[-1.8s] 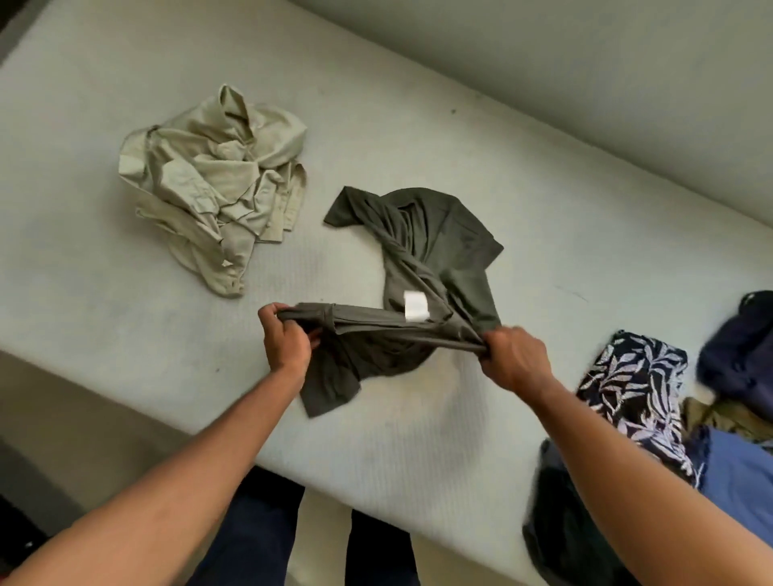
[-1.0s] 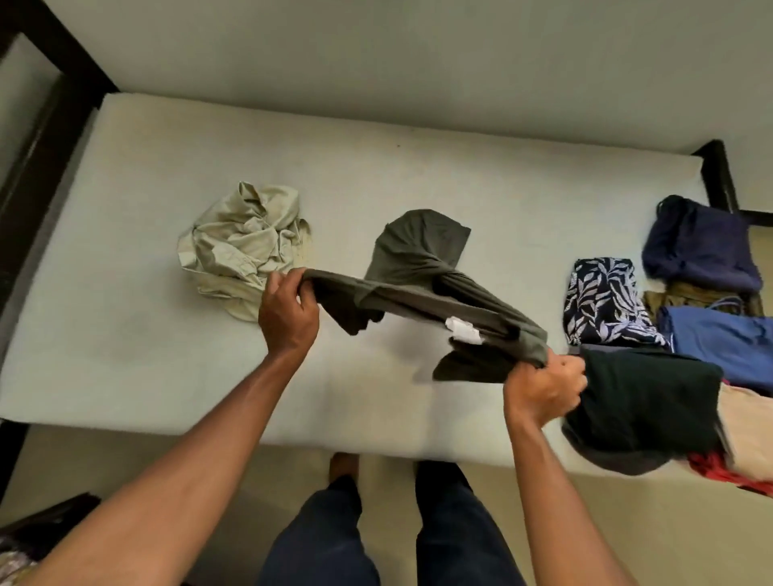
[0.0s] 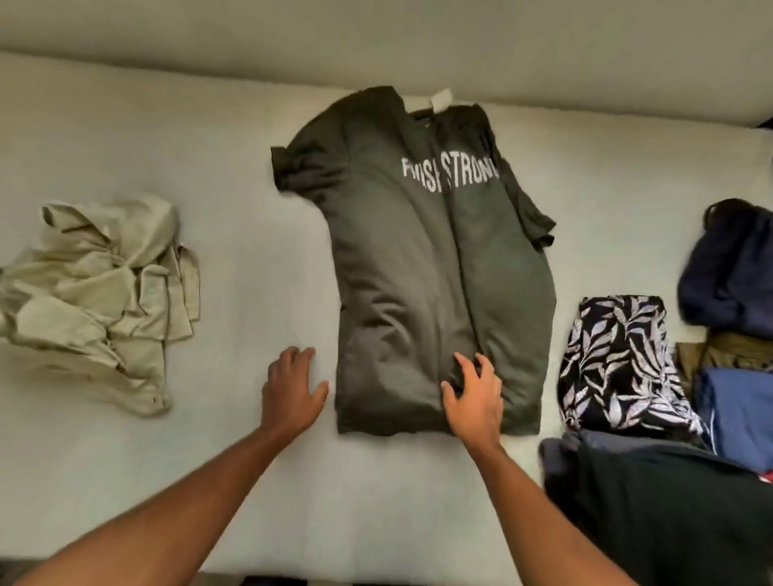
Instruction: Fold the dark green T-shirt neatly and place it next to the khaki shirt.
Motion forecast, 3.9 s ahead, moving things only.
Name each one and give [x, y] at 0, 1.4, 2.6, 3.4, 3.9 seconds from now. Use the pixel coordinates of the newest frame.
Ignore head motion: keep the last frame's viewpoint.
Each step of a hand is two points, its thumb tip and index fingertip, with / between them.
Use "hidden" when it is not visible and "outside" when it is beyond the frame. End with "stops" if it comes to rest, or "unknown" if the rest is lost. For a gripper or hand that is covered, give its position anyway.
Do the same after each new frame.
dark green T-shirt: [429, 266] [357, 360] [393, 361] [405, 371] [388, 343]
left hand: [327, 381]/[307, 351] [217, 478]/[203, 464] [514, 300]/[530, 266] [569, 273]/[569, 267] [554, 337]/[546, 328]
right hand: [445, 387]/[458, 363] [432, 513]/[455, 509] [563, 317]/[565, 294] [588, 315]/[580, 313] [599, 307]/[596, 297]

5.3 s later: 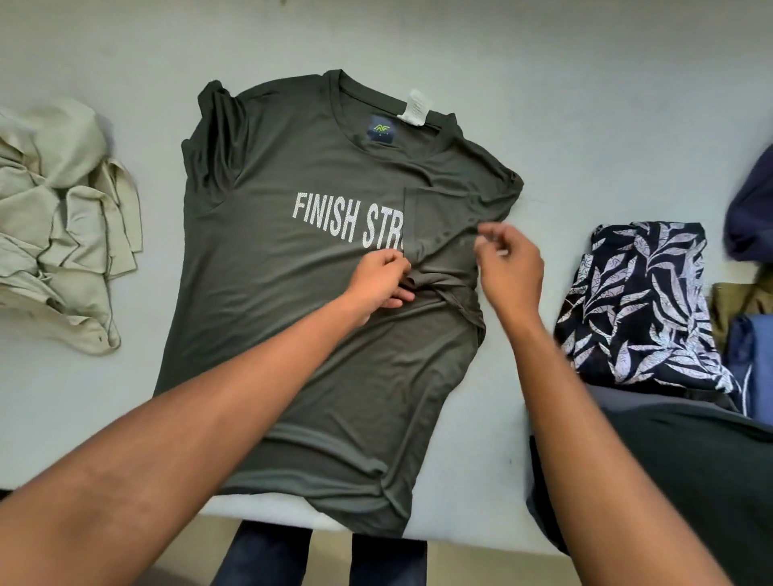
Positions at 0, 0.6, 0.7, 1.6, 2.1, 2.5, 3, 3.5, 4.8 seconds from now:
dark green T-shirt: [332, 290] [324, 294] [325, 294] [317, 300] [305, 284] [293, 285] [268, 278] [300, 299] [327, 313]
left hand: [405, 269]/[408, 271] [407, 523]/[383, 497] [396, 507]/[384, 488] [328, 420]/[322, 436] [199, 195]/[184, 182] [192, 151]/[180, 148] [201, 213]/[198, 205] [207, 262]/[205, 261] [233, 431]/[245, 414]
right hand: [477, 254]/[474, 242] [431, 417]/[443, 418] [446, 388]/[458, 388] [420, 300]/[415, 289] [215, 137]/[225, 96] [208, 114]/[203, 89] [233, 121]/[216, 125] [320, 167]/[305, 158] [312, 149]/[309, 139]

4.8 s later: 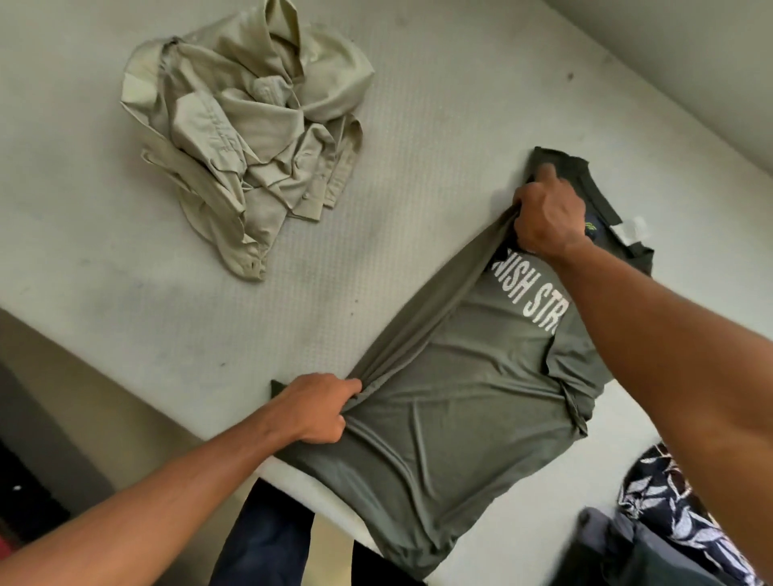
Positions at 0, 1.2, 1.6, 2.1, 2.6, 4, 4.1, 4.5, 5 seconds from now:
dark green T-shirt: [483, 362] [533, 386] [525, 380] [527, 406] [551, 406] [608, 344] [565, 386] [512, 459] [525, 432]
left hand: [341, 417]/[353, 405] [442, 505]/[431, 483] [402, 465]/[391, 462] [377, 494]/[380, 466] [413, 474]/[426, 432] [516, 380]/[517, 382] [491, 418]/[486, 419] [491, 419]/[493, 438] [489, 439]/[517, 406]
right hand: [537, 216]/[534, 204] [594, 426]/[593, 403] [438, 532]/[444, 543] [413, 582]/[424, 563] [474, 560]/[493, 542] [563, 440]/[551, 433] [534, 470]/[522, 462] [555, 489]/[543, 487] [505, 482]/[523, 445]

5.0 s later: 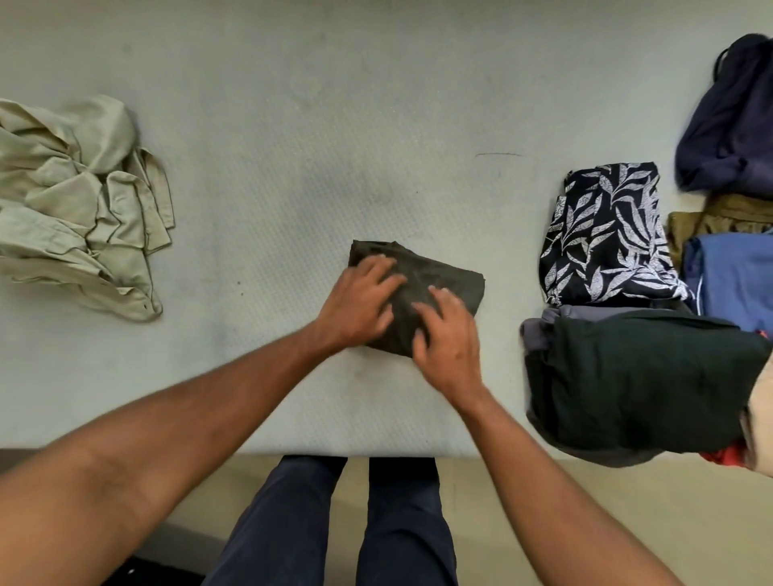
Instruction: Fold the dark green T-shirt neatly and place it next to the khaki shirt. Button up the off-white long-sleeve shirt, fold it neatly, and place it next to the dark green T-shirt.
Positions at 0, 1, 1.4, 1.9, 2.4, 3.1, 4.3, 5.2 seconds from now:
dark green T-shirt: [414, 294] [364, 337] [338, 416] [580, 378] outside outside outside outside
off-white long-sleeve shirt: [79, 203] [79, 203] [79, 203] [79, 203] [79, 203] [79, 203] [79, 203] [93, 193]
left hand: [387, 316]/[397, 279] [324, 333]/[339, 335] [295, 394]/[311, 402] [526, 361]/[538, 369] outside outside [397, 350]/[407, 347] [131, 258]/[113, 235]
right hand: [423, 341]/[420, 304] [389, 361]/[379, 368] [370, 431]/[367, 429] [641, 393]/[657, 404] outside outside [541, 365]/[537, 363] [214, 272]/[226, 234]

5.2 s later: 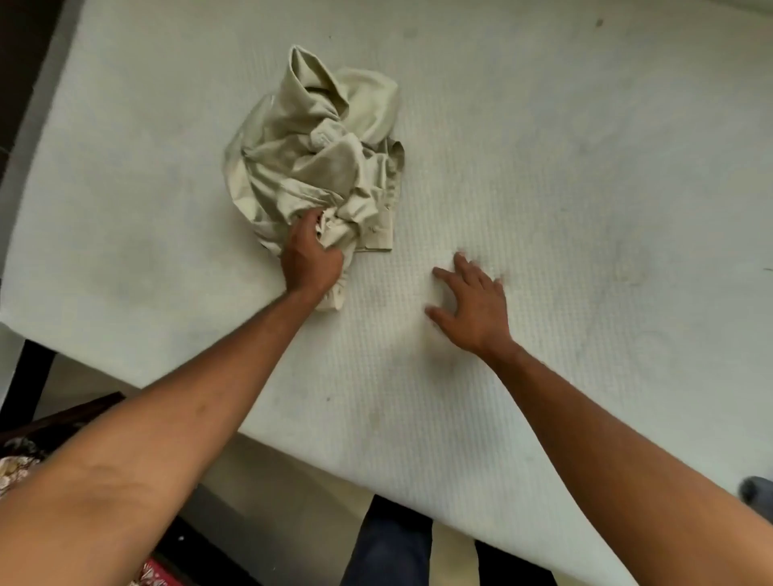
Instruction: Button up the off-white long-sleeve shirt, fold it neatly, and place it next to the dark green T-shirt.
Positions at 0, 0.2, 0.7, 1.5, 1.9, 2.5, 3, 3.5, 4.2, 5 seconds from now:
off-white long-sleeve shirt: [320, 169] [406, 219] [604, 410] [610, 420] [648, 429] [658, 454] [634, 424] [668, 444] outside hidden
left hand: [344, 252]/[332, 222] [438, 334]/[447, 298] [540, 389]/[520, 376] [549, 379]/[547, 390] [721, 489]/[680, 452] [720, 450]/[719, 453] [646, 403]/[708, 379] outside outside unknown
right hand: [427, 298]/[445, 260] [470, 255]/[498, 235] [675, 484]/[674, 476] [713, 464]/[718, 439] [754, 433]/[768, 398] [771, 442]/outside [617, 481]/[616, 473] outside outside unknown

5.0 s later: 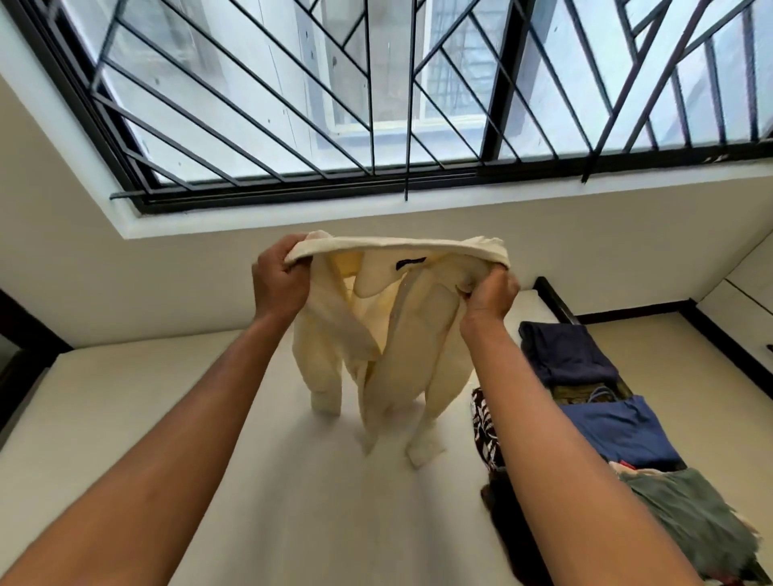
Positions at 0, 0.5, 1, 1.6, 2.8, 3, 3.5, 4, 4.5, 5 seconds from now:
off-white long-sleeve shirt: [393, 326] [413, 430] [382, 409] [372, 448] [377, 462] [374, 456] [375, 469] [374, 460] [379, 451] [384, 452]
left hand: [304, 251]/[315, 240] [299, 400]/[320, 400] [298, 291]/[303, 299] [354, 513]/[347, 507] outside outside [357, 413]/[348, 416] [356, 393]/[353, 401] [375, 388]/[375, 388] [377, 381]/[376, 385]
right hand: [491, 270]/[484, 262] [524, 388]/[522, 378] [422, 290]/[420, 280] [444, 500]/[449, 487] [425, 568]/[426, 558] [423, 580]/[422, 582] [371, 428]/[372, 411] [372, 440]/[369, 422] [360, 439]/[358, 440] [373, 585]/[377, 579]

